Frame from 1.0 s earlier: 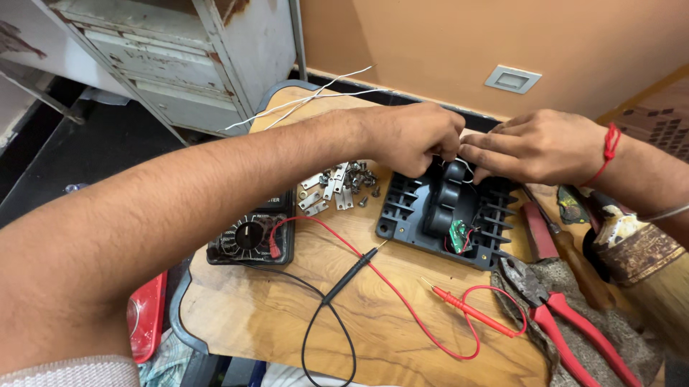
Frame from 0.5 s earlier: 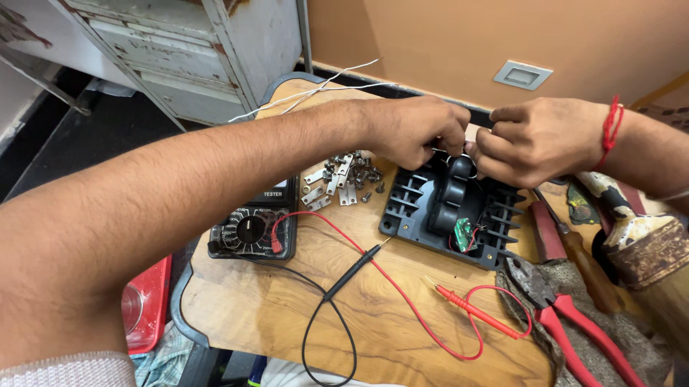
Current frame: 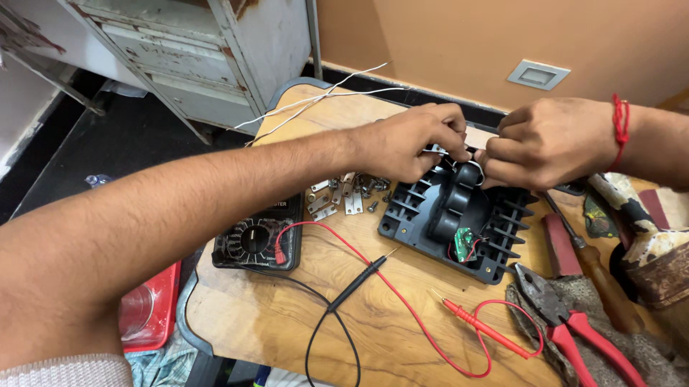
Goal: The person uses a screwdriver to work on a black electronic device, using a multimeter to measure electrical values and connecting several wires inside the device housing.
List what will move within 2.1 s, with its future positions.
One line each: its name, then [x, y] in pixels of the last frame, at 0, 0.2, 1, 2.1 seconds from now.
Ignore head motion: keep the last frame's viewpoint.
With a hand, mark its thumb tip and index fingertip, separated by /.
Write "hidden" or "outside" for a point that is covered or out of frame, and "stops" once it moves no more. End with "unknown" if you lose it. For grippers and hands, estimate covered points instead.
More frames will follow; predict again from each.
left hand: [427, 161]/[460, 164] [428, 159]/[459, 162] [436, 175]/[443, 165] [444, 180]/[442, 167]
right hand: [490, 181]/[502, 162] [484, 181]/[503, 162] [489, 192]/[476, 153] [485, 185]/[483, 161]

